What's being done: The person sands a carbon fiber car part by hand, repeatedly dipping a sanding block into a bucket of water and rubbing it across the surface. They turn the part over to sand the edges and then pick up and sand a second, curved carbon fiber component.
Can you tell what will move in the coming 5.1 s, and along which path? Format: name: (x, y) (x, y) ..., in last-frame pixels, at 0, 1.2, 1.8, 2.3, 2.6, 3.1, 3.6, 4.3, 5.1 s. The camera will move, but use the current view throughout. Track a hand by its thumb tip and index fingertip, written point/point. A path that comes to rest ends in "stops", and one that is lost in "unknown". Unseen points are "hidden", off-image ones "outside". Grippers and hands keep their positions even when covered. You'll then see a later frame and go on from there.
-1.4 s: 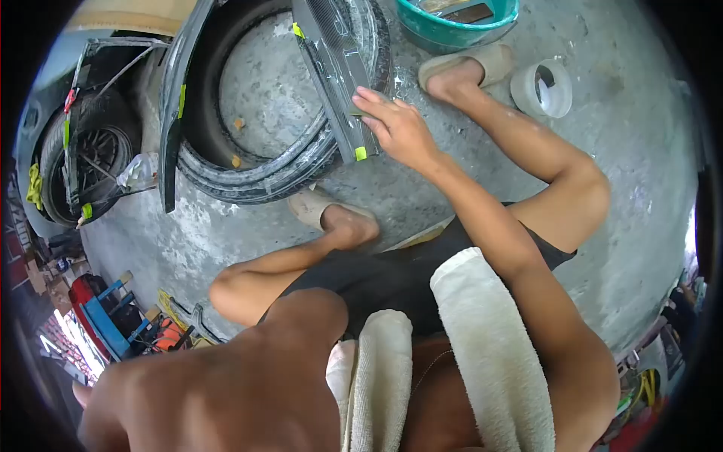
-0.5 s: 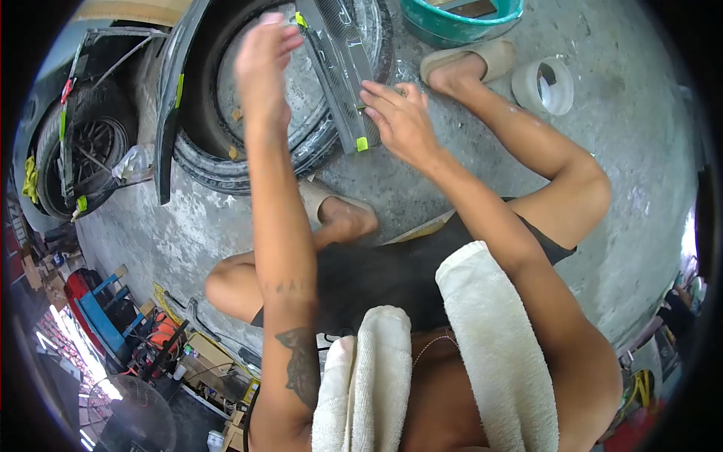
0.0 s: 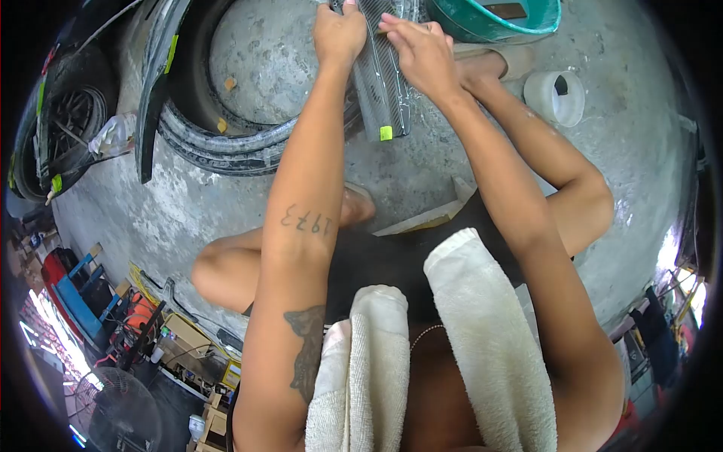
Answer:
long carbon fiber trim panel with green tape: (371, 23) (381, 36) (377, 32) (373, 19) (371, 12) outside outside (373, 7) (376, 27)
small sanding block: (387, 32) (407, 22) (409, 93) (408, 71) (408, 56) (406, 31) (397, 87) (385, 36) (382, 35)
right hand: (393, 45)/(382, 29) (401, 15)/outside (430, 98)/(383, 68) unknown

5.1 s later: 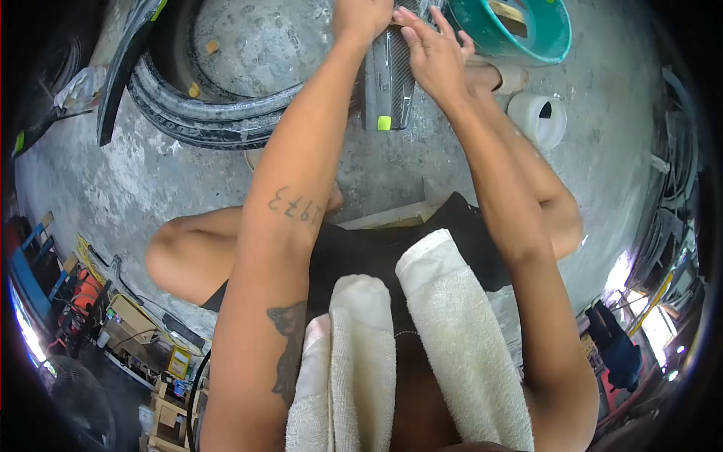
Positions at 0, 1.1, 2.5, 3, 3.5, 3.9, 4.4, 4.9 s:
long carbon fiber trim panel with green tape: (394, 16) (400, 7) (392, 33) (386, 52) (387, 40) (385, 48) (391, 30) outside
small sanding block: (401, 25) (401, 98) (402, 47) (399, 39) (397, 31) (397, 28) (398, 26) (401, 50)
right hand: (409, 39)/(396, 20) (399, 92)/(396, 68) (398, 64)/(394, 41) (404, 46)/(398, 23) (414, 44)/(405, 24) (410, 32)/(402, 18) (405, 33)/(398, 16) (402, 70)/(393, 45)

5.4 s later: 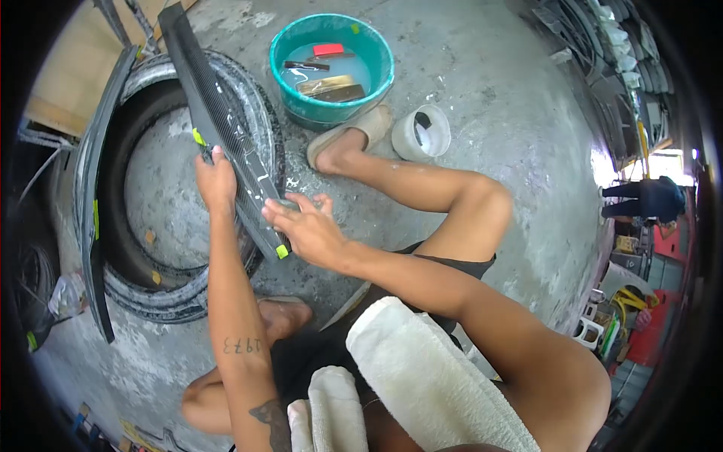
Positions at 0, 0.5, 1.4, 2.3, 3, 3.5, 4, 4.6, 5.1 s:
long carbon fiber trim panel with green tape: (225, 138) (232, 138) (236, 143) (234, 141) (224, 139) (222, 139) (241, 152) (233, 144) (217, 168)
small sanding block: (282, 207) (274, 206) (258, 169) (246, 154) (280, 195) (266, 186) (253, 178) (277, 215) hidden
left hand: (215, 145)/(204, 150) (218, 146)/(206, 153) (218, 148)/(207, 153) (217, 147)/(206, 152) (210, 145)/(205, 151) (217, 144)/(217, 152) (217, 145)/(210, 151) (216, 147)/(206, 153) (203, 180)/(204, 181)
right hand: (281, 219)/(263, 205) (277, 208)/(262, 193) (267, 174)/(251, 164) (256, 160)/(245, 151) (274, 218)/(261, 207) (270, 202)/(261, 190) (264, 184)/(251, 173) (289, 224)/(270, 218) (320, 53)/(309, 56)

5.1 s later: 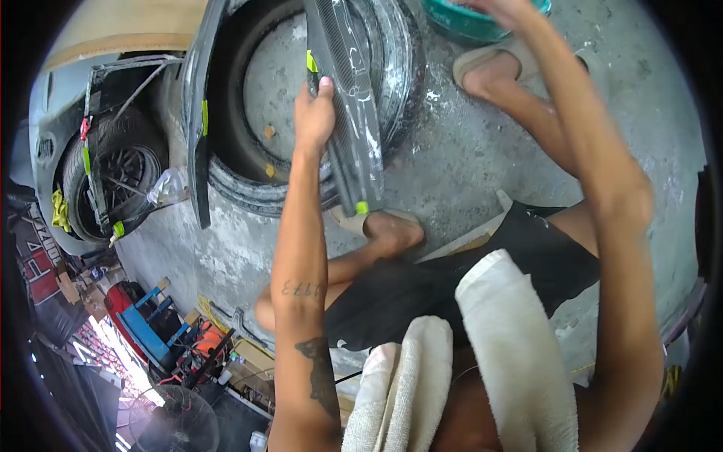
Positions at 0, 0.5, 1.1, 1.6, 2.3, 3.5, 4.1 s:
long carbon fiber trim panel with green tape: (343, 68) (368, 90) (379, 119) (377, 123) (381, 125) (374, 92) (375, 91)
small sanding block: hidden hidden (381, 107) (397, 140) (417, 175) (378, 129) (384, 124)
left hand: (326, 79)/(328, 80) (348, 99)/(353, 102) (354, 98)/(349, 89) (355, 97)/(347, 81) (352, 98)/(348, 85) (353, 94)/(357, 95) (352, 92)/(355, 90)
right hand: outside outside (394, 125)/(381, 102) (400, 157)/(393, 138) (432, 173)/(398, 158) (391, 140)/(379, 122) (387, 126)/(373, 109)

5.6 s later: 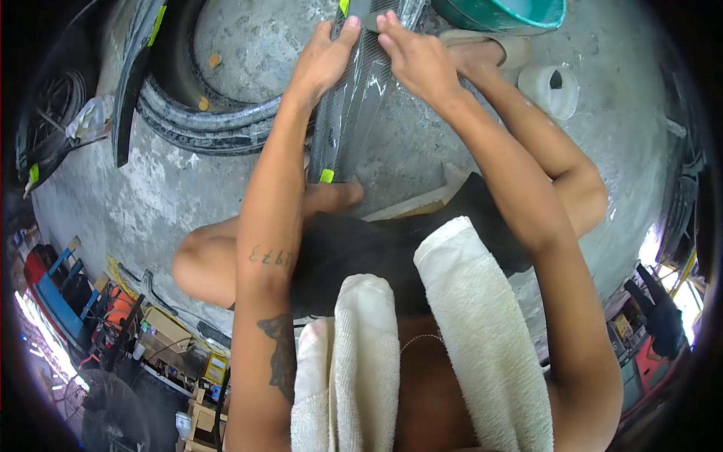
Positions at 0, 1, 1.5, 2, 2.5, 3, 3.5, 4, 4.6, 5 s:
long carbon fiber trim panel with green tape: (373, 16) (397, 10) outside outside (381, 23) (373, 29) (367, 46) (377, 32) (368, 25) (352, 29)
small sanding block: (377, 24) hidden hidden hidden (366, 53) (377, 53) (368, 30) (366, 62) (462, 13) (500, 0)
left hand: (354, 21)/(333, 28) (381, 16)/(372, 26) (373, 13)/(356, 19) (365, 20)/(347, 22) (348, 19)/(344, 17) (358, 19)/(344, 25) (363, 12)/(356, 16) (352, 8)/(335, 12) (347, 21)/(329, 32) (323, 36)/(303, 50)
right hand: (382, 39)/(378, 21) (407, 42)/(406, 30) (392, 70)/(381, 46) (415, 41)/(413, 22) (375, 63)/(372, 46) (376, 62)/(375, 44) (380, 40)/(374, 22) (377, 75)/(371, 57) outside outside

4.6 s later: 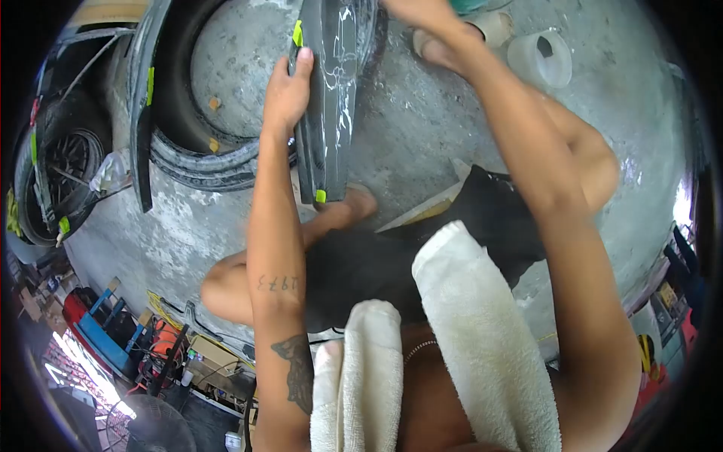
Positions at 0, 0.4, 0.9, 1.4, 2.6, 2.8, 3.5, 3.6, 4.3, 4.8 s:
long carbon fiber trim panel with green tape: (331, 45) (316, 53) (290, 85) (294, 83) (292, 92) (286, 98) (288, 96) (289, 102) (289, 95) (288, 95)
small sanding block: (420, 5) outside outside outside (342, 2) (284, 94) (336, 9) (333, 13) (313, 42) (299, 63)
left hand: (307, 48)/(300, 60) (289, 68)/(278, 84) (247, 129)/(242, 138) (252, 116)/(247, 144) stops
right hand: outside outside outside outside (328, 3)/(329, 6) (290, 106)/(282, 107) (324, 15)/(324, 15) (300, 88)/(292, 85) (308, 51)/(302, 48) (317, 66)/(291, 63)

